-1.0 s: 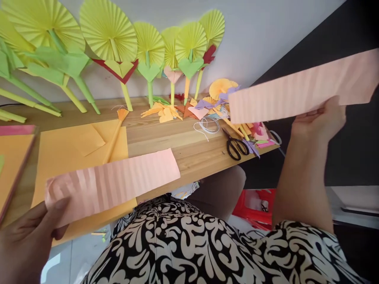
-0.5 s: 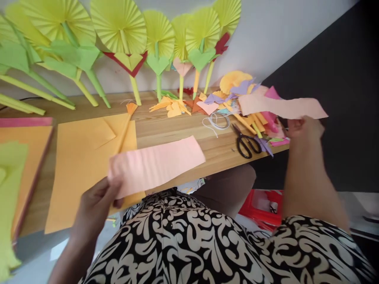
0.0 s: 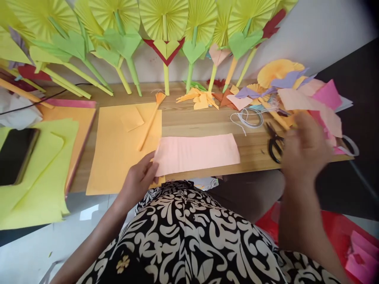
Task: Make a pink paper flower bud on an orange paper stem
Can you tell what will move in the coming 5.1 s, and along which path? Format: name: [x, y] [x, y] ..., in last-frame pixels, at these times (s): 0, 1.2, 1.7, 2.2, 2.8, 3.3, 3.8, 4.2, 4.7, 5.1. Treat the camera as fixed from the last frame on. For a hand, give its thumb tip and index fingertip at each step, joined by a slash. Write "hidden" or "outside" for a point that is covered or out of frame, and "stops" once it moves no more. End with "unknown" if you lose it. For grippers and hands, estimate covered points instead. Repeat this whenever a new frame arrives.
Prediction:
pink creased paper strip: [197, 153] [197, 151] [197, 156] [199, 165] [192, 171] [205, 159] [202, 159] [205, 150] [195, 125] [192, 130]
black scissors: [275, 142] [275, 142] [275, 142] [275, 142] [275, 142] [275, 142] [280, 143] [275, 143] [286, 151] [265, 136]
left hand: [158, 163]/[161, 154] [180, 179]/[180, 163] [175, 178]/[178, 171] [152, 150]/[151, 150] [213, 141]/[208, 145] [235, 143]/[231, 134] [230, 135]/[218, 138] [229, 118]/[213, 127] [206, 86]/[190, 101] [201, 87]/[186, 102]

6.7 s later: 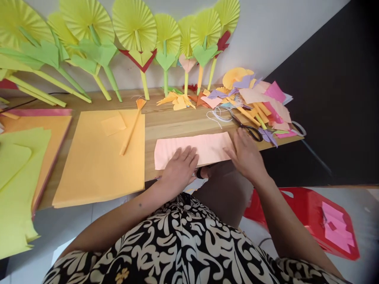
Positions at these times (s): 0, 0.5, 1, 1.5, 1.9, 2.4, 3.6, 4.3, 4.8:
pink creased paper strip: [194, 148] [198, 148] [198, 149] [186, 136] [186, 137] [183, 134] [182, 135] stops
left hand: [194, 176]/[197, 157] [177, 179]/[172, 156] [163, 146]/[160, 142] [152, 121]/[151, 123] [151, 121]/[150, 126] [149, 110]/[151, 115] [155, 116]/[151, 118] [151, 116]/[147, 121] [146, 116]/[145, 121]
right hand: [221, 148]/[229, 133] [199, 162]/[204, 141] [194, 144]/[191, 133] [161, 119]/[166, 123] [162, 121]/[166, 124] [163, 116]/[167, 120] [163, 117]/[166, 121] stops

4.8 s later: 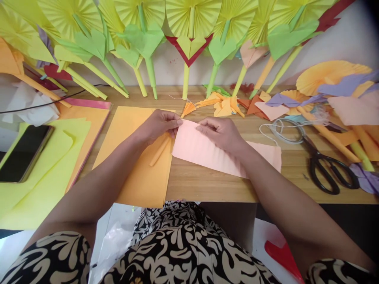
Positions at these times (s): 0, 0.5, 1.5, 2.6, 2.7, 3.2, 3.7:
pink creased paper strip: [224, 157] [235, 156] [233, 170] [267, 178] [248, 163] [235, 155] [236, 157]
left hand: [181, 121]/[179, 127] [203, 149]/[205, 148] [200, 150]/[196, 154] [203, 143]/[205, 119] [193, 140]/[199, 120] [188, 137]/[196, 124] [181, 169]/[188, 166]
right hand: [199, 127]/[199, 131] [215, 113]/[210, 107] [271, 180]/[272, 173] [359, 174]/[352, 154] [324, 150]/[315, 139] [191, 174]/[193, 153] [190, 174]/[194, 152]

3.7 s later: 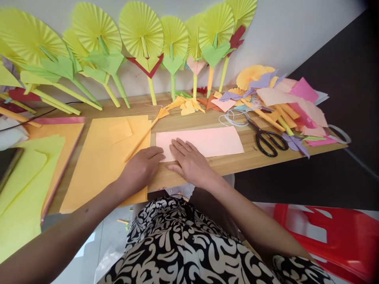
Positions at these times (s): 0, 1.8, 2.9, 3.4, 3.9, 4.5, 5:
pink creased paper strip: [200, 143] [194, 143] [186, 137] [188, 140] stops
black scissors: [266, 138] [224, 188] [201, 183] [198, 171] [192, 170] stops
left hand: [158, 161]/[164, 159] [174, 146]/[179, 142] [179, 126]/[176, 130] [181, 128]/[183, 129] stops
right hand: [167, 165]/[169, 147] [232, 189]/[212, 179] [207, 186]/[193, 179] [205, 171]/[192, 167] [201, 171]/[189, 167] [198, 170]/[188, 166] [197, 169]/[188, 167]

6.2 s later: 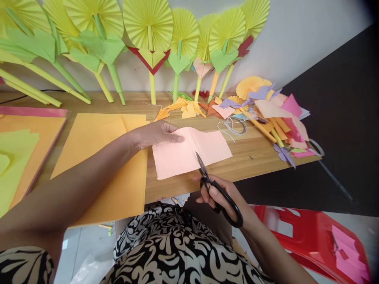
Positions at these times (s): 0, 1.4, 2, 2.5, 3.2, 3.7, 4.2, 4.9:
pink creased paper strip: [192, 151] [190, 155] [192, 158] [191, 157] [189, 155] [191, 158] [190, 160] [191, 162]
black scissors: [213, 189] [213, 185] [214, 185] [213, 183] [212, 179] stops
left hand: [186, 141]/[183, 144] [188, 145]/[187, 147] [189, 148]/[188, 151] [189, 147]/[189, 150] [189, 147]/[188, 151] [192, 144]/[190, 150] [193, 147]/[190, 153] [192, 147]/[188, 153]
right hand: [207, 187]/[192, 180] [204, 181]/[204, 191] [201, 177]/[209, 197] [202, 176]/[206, 192] [208, 181]/[199, 185] [210, 182]/[202, 177] [203, 176]/[205, 181] [201, 176]/[205, 179]

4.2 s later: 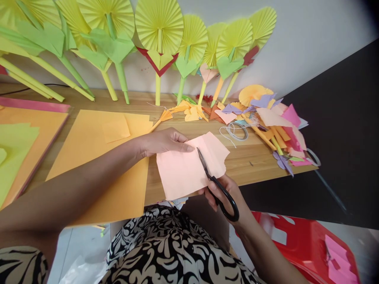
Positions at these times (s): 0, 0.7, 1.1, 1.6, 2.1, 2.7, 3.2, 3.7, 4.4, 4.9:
pink creased paper strip: [194, 164] [194, 165] [194, 167] [193, 168] [193, 168] [192, 168] [181, 150] [193, 162] [192, 165] [193, 160]
black scissors: [215, 185] [215, 184] [214, 182] [212, 182] [213, 179] [210, 179] [207, 191] [197, 194] [262, 163] [266, 160]
left hand: [197, 150]/[193, 156] [196, 151]/[191, 156] [198, 154]/[193, 160] [197, 154]/[192, 160] [198, 155]/[193, 160] [198, 156]/[190, 160] [187, 128]/[184, 137] [200, 144]/[191, 153] [197, 146]/[193, 153] [198, 143]/[193, 144]
right hand: [206, 180]/[207, 185] [204, 181]/[207, 184] [201, 184]/[207, 182] [198, 183]/[208, 185] [198, 178]/[206, 184] [195, 177]/[206, 187] [191, 188]/[202, 191] [183, 194]/[189, 210] [264, 154]/[262, 149] [213, 141]/[217, 143]

